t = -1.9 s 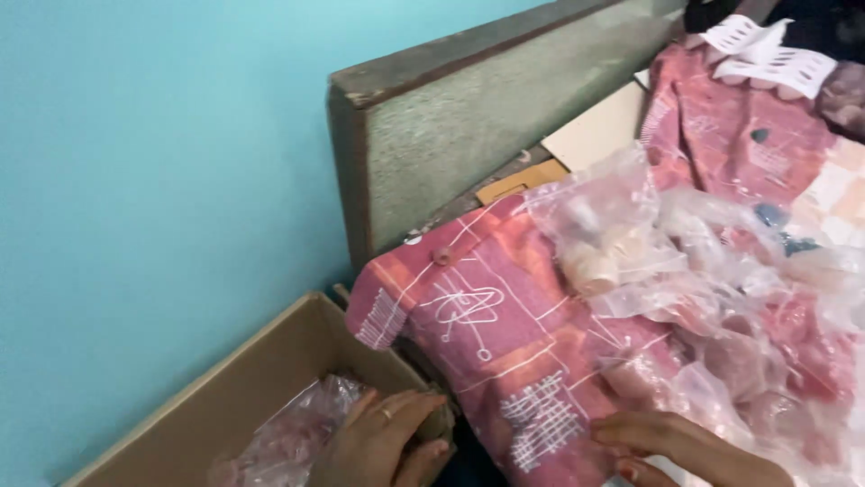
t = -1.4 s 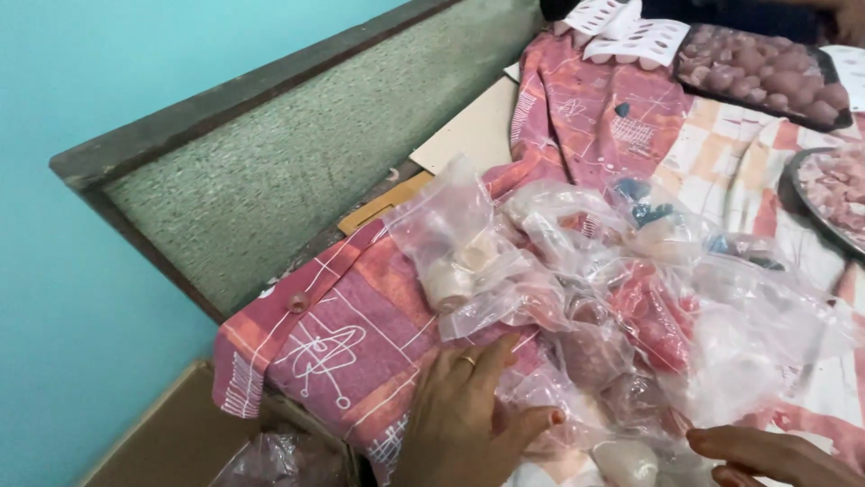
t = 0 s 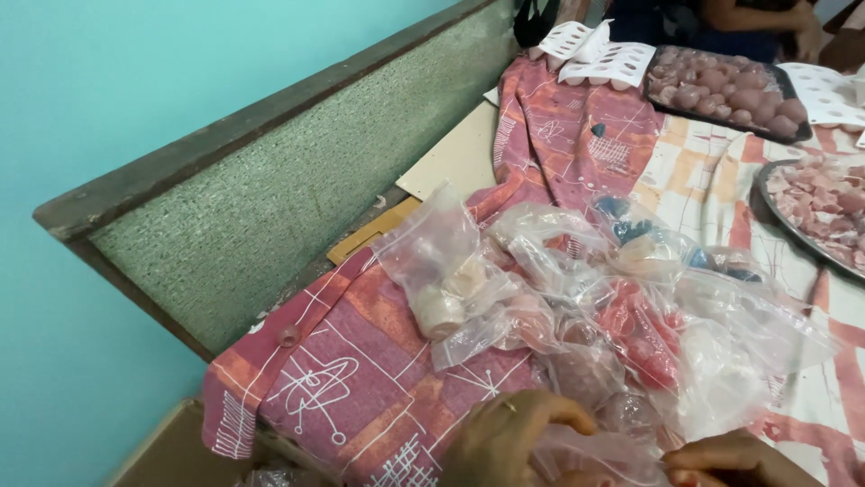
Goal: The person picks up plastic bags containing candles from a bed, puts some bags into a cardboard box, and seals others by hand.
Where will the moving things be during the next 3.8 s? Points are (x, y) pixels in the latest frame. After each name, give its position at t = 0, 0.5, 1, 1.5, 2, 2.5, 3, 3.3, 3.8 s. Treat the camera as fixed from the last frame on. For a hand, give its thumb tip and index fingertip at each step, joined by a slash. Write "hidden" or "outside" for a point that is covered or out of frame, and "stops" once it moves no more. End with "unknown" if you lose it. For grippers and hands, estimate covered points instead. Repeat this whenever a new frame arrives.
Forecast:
clear bag of pink candles: (595, 464) (652, 456) (613, 430) (595, 411) (581, 390) (588, 393) (545, 409) outside outside
left hand: (598, 464)/(571, 421) (656, 440)/(629, 417) (602, 406)/(595, 378) (597, 398)/(583, 384) (568, 376)/(555, 361) (576, 372)/(565, 358) (525, 394)/(513, 374) outside outside
right hand: (690, 478)/(690, 460) (705, 443)/(703, 417) (630, 403)/(635, 382) (627, 402)/(622, 388) (617, 382)/(616, 365) (623, 387)/(616, 351) (589, 388)/(569, 370) (405, 464)/(394, 443) outside

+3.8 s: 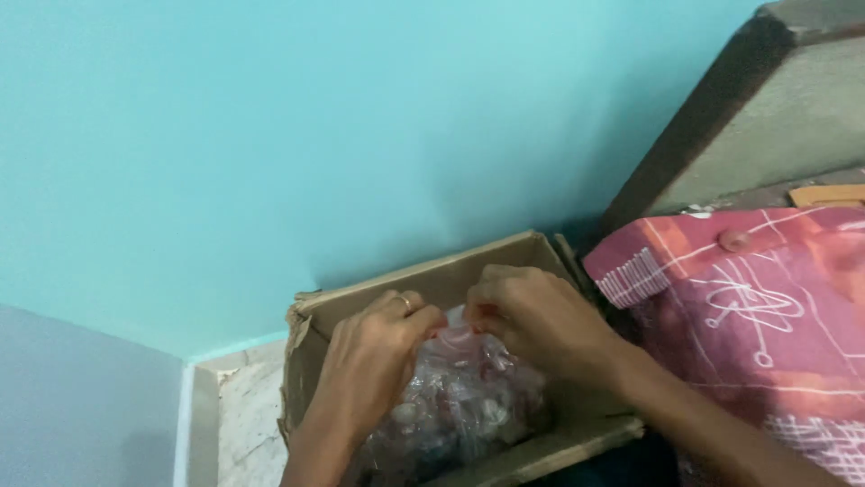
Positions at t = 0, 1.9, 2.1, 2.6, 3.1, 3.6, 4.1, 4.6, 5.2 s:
left hand: (421, 339)/(439, 327) outside outside outside outside outside outside outside outside
right hand: (478, 326)/(479, 321) outside outside outside outside outside outside outside outside

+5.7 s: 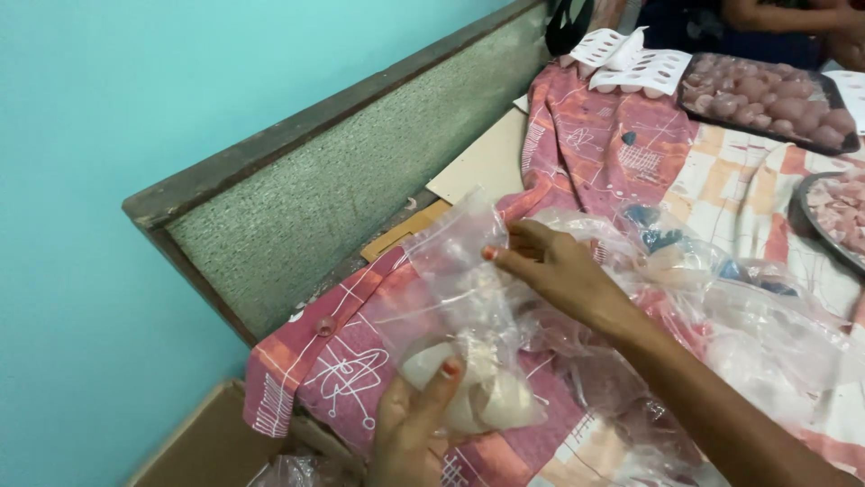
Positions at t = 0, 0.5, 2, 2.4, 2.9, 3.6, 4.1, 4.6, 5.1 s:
clear bag of white candles: (453, 372) (364, 343) outside outside outside hidden hidden hidden hidden
clear bag of round cream candles: (462, 257) (485, 275) outside outside outside hidden hidden hidden hidden
clear zip bag of dusty pink candles: (528, 327) (528, 327) (528, 327) (528, 327) (528, 327) (528, 327) (515, 314) (610, 348) (594, 371)
left hand: (450, 364)/(452, 336) (348, 357)/(373, 341) outside outside outside (330, 416)/(313, 385) (388, 377)/(344, 330) (563, 313)/(575, 328) (559, 323)/(539, 296)
right hand: (499, 251)/(502, 238) (527, 244)/(512, 253) outside (283, 483)/outside (372, 482)/(385, 467) (458, 411)/(431, 374) (536, 355)/(514, 301) (672, 322)/(645, 313) (639, 409)/(661, 308)

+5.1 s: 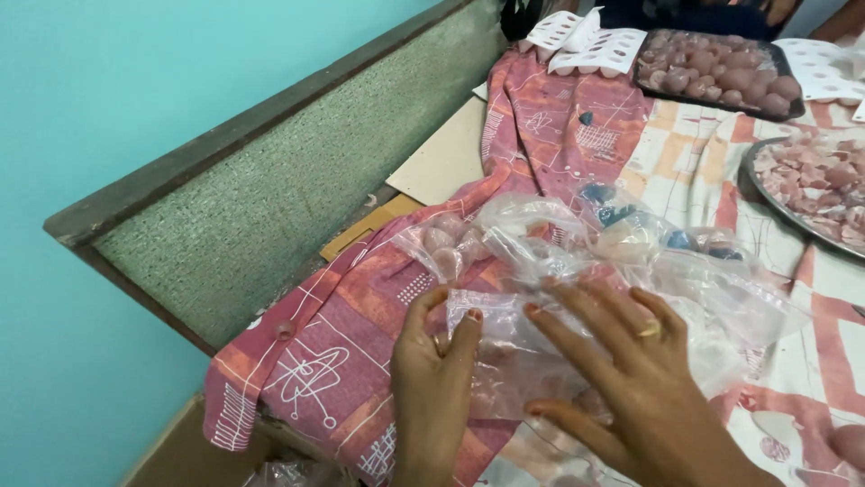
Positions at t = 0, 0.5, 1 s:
clear zip bag of dusty pink candles: (516, 358) (523, 393) (503, 366)
left hand: (474, 317)/(460, 291) (510, 370)/(497, 306) (455, 328)/(470, 330)
right hand: (541, 394)/(550, 299) (559, 383)/(550, 379) (586, 334)/(603, 263)

